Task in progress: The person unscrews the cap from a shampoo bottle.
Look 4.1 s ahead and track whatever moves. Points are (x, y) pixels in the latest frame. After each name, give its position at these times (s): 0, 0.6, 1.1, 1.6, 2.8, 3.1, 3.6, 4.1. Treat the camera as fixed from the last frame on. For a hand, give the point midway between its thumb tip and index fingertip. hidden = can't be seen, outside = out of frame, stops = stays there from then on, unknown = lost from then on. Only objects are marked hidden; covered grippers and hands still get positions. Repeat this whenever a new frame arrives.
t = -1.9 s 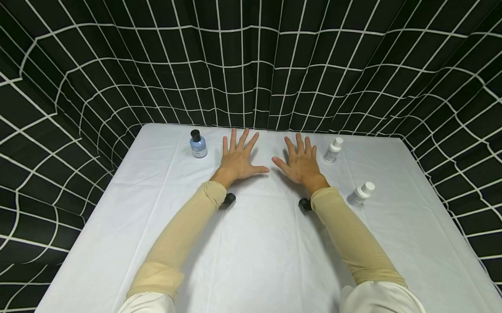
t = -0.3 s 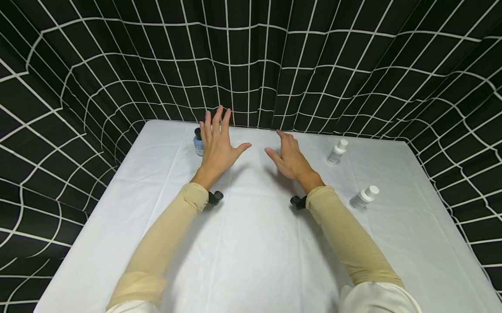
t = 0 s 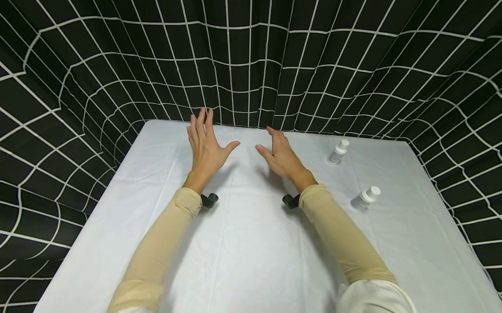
light blue bottle: (202, 145) (202, 145) (202, 145) (200, 144) (204, 145) (213, 145) (235, 151) (248, 156)
black bottle cap: (199, 133) (199, 133) (199, 133) (199, 134) (207, 135) (219, 136) (239, 141) (256, 145)
left hand: (230, 126) (208, 126) (204, 135) (204, 139) (211, 141) (222, 143) (244, 149) (260, 155)
right hand: (268, 136) (248, 131) (231, 131) (212, 132) (210, 135) (220, 137) (240, 140) (257, 145)

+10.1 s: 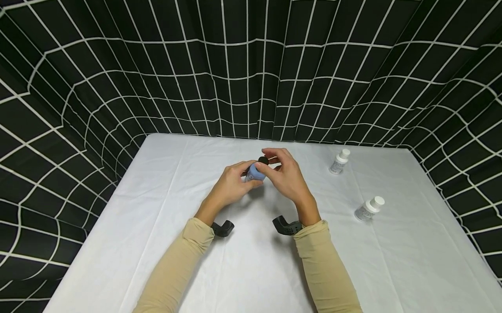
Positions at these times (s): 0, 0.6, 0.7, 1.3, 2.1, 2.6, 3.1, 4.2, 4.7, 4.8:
light blue bottle: (255, 173) (254, 172) (254, 173) (256, 174) (255, 173) (256, 175) (254, 175) (254, 176) (248, 167) (245, 165)
left hand: (267, 172) (266, 171) (265, 171) (268, 173) (266, 172) (267, 175) (266, 174) (265, 176) (257, 166) (254, 164)

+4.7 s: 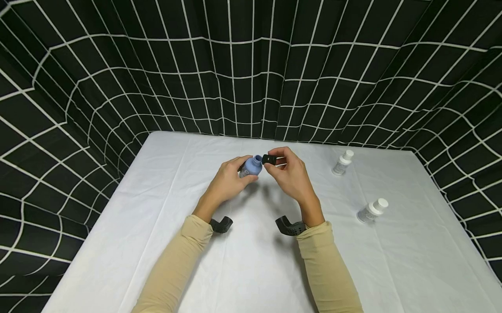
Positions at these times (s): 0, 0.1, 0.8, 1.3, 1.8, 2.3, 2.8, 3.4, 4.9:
light blue bottle: (251, 167) (248, 164) (213, 146) (201, 151) (200, 156) (200, 157) (204, 159) stops
black bottle cap: (269, 159) (268, 158) (239, 151) (225, 165) (222, 170) stops
left hand: (260, 166) (258, 163) (222, 144) (209, 149) (207, 154) (205, 155) (206, 147) (219, 141) (340, 173)
right hand: (272, 159) (271, 157) (242, 151) (228, 166) (226, 172) (226, 172) (239, 168) (277, 161) (384, 165)

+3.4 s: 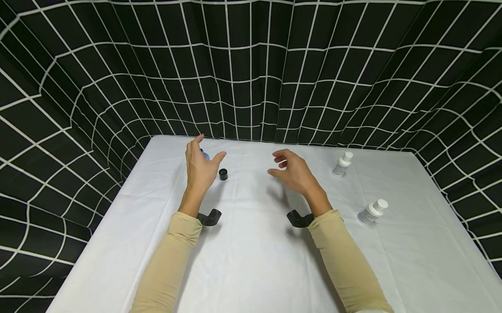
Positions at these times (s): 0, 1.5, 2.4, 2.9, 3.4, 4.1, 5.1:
white bottle with white cap: (373, 212) (373, 212) (373, 212) (371, 207) (362, 199) (338, 175) (305, 174)
left hand: (219, 143) (338, 174) (386, 201) (387, 209) (376, 199) (352, 181) (318, 177)
right hand: (276, 162) (381, 166) (386, 193) (382, 201) (369, 190) (345, 166) (311, 166)

